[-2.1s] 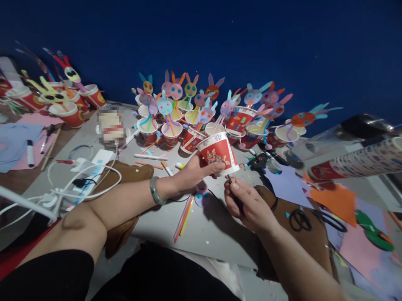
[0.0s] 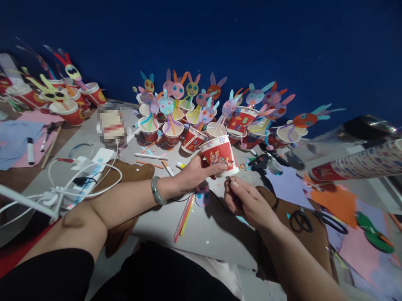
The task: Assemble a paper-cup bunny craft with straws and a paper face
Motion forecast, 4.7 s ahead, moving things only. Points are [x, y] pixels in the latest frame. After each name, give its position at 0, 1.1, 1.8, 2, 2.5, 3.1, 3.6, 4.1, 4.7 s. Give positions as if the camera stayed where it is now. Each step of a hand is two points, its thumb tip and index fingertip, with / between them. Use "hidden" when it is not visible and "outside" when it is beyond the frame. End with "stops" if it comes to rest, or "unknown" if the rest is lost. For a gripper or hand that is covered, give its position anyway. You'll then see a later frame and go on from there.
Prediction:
red printed paper cup: [219, 156] [228, 165] [236, 171] [232, 176] [223, 183] [220, 188] [217, 186] [216, 179] [215, 172]
small black pointed snips: [231, 185] [270, 170] [276, 170] [273, 170] [260, 169] [252, 173] [250, 174] [248, 177] [226, 179]
left hand: [231, 165]/[224, 164] [222, 162]/[227, 176] [228, 172]/[229, 163] [221, 156]/[220, 156] [220, 144]/[211, 163] [226, 169]/[230, 176] [225, 172]/[223, 174] [223, 167]/[223, 169] [218, 159]/[219, 160]
right hand: [229, 179]/[227, 193] [253, 171]/[246, 167] [257, 169]/[254, 174] [257, 170]/[253, 174] [245, 175]/[241, 178] [239, 177]/[237, 180] [237, 176]/[235, 178] [241, 182]/[237, 181] [228, 184]/[225, 193]

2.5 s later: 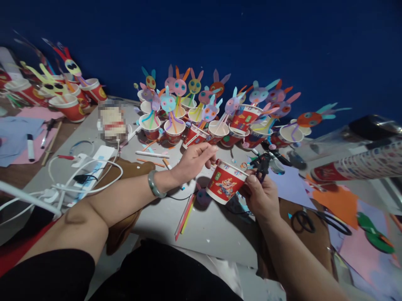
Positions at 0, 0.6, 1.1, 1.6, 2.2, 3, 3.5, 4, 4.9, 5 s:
red printed paper cup: [225, 182] [222, 187] [219, 185] [219, 178] [217, 171] stops
small black pointed snips: [263, 168] [255, 173] [253, 173] [251, 177] [228, 178] [231, 175] [234, 175] [232, 175] stops
left hand: [223, 143]/[214, 161] [230, 168]/[233, 175] [228, 171]/[226, 173] [226, 166]/[226, 168] [221, 157]/[222, 159] [222, 161]/[222, 161] [223, 163]/[223, 163] [221, 164]/[223, 164] stops
right hand: [248, 174]/[244, 178] [242, 176]/[239, 179] [240, 175]/[237, 178] [243, 181]/[239, 180] [231, 183]/[227, 192] [232, 179]/[228, 192] [235, 179]/[232, 190] [231, 178]/[230, 188] stops

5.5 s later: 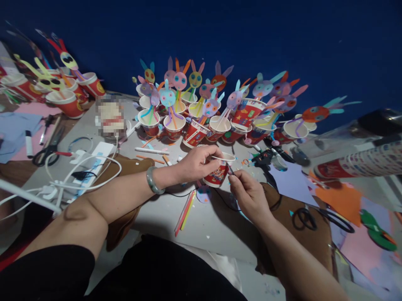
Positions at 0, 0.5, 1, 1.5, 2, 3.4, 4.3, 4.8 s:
red printed paper cup: [217, 171] [216, 172] [216, 172] [216, 170] [216, 173] [219, 155] stops
left hand: [220, 161]/[221, 163] [219, 162]/[221, 163] [219, 164]/[220, 164] [221, 165]/[220, 164] [219, 163]/[220, 163] [221, 165]/[219, 166] [223, 169]/[221, 169] [222, 170]/[220, 170]

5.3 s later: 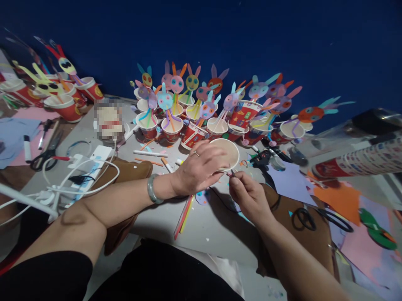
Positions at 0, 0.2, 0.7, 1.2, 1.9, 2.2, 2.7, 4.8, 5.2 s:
red printed paper cup: [222, 157] [223, 159] [221, 160] [220, 160] [223, 164] [221, 160] [223, 168] [222, 184] [220, 188]
small black pointed snips: [233, 174] [239, 177] [237, 176] [243, 179] [246, 188] [238, 176] hidden [253, 172] [249, 173]
left hand: [221, 173]/[228, 165] [229, 179]/[218, 129] [228, 183]/[222, 146] [228, 182]/[221, 149] [228, 187]/[224, 149] [228, 181]/[220, 148] [230, 165]/[229, 165] [223, 164]/[227, 166] [223, 169]/[229, 172]
right hand: [231, 177]/[233, 187] [239, 180]/[235, 188] [236, 179]/[235, 186] [234, 177]/[237, 177] [245, 180]/[243, 197] [237, 179]/[237, 187] unknown

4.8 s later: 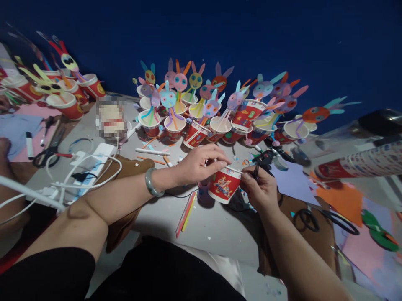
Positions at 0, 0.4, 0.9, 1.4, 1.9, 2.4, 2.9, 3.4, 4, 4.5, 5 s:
red printed paper cup: [224, 184] [222, 188] [222, 189] [222, 190] [222, 185] [220, 183] [218, 184] [230, 164] [227, 167] [226, 175] [227, 172]
small black pointed snips: [256, 173] [252, 173] [250, 172] [249, 172] [250, 171] [249, 173] [248, 175] [259, 182] [263, 191] stops
left hand: [226, 164]/[230, 166] [226, 170]/[232, 172] [227, 171]/[227, 175] [226, 175]/[226, 175] [223, 184]/[227, 173] [221, 180]/[226, 172] [225, 173]/[225, 175] [229, 180]/[233, 163] [229, 182]/[228, 158] [232, 180]/[230, 161] [228, 189]/[229, 159]
right hand: [242, 174]/[240, 178] [239, 175]/[237, 179] [238, 175]/[235, 178] [238, 175]/[234, 179] [238, 174]/[235, 177] [236, 175]/[235, 179] [235, 176]/[235, 180] [244, 174]/[240, 175] [244, 185]/[240, 169] [243, 182]/[241, 175] [242, 181]/[244, 173]

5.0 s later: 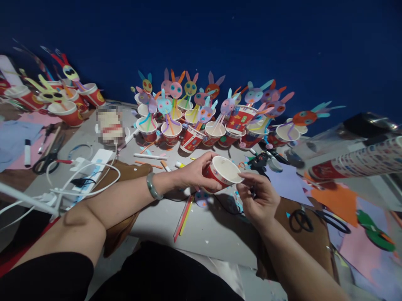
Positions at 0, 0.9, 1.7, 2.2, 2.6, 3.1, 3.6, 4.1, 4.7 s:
red printed paper cup: [222, 174] [217, 183] [221, 174] [221, 175] [222, 177] [225, 176] stops
small black pointed snips: [254, 191] [251, 182] [250, 189] [241, 195] [242, 204] [239, 211] [241, 199] [238, 198] [239, 196]
left hand: [223, 190]/[224, 161] [226, 167]/[223, 168] [221, 191]/[222, 162] [220, 195]/[226, 163] [219, 193]/[227, 163] [224, 192]/[228, 160] stops
right hand: [237, 183]/[238, 174] [235, 179]/[233, 179] [235, 181]/[234, 175] [227, 190]/[224, 185] [227, 192]/[230, 185] [227, 195]/[228, 190] [226, 189]/[226, 180] [225, 190]/[225, 187] [226, 188]/[226, 188]

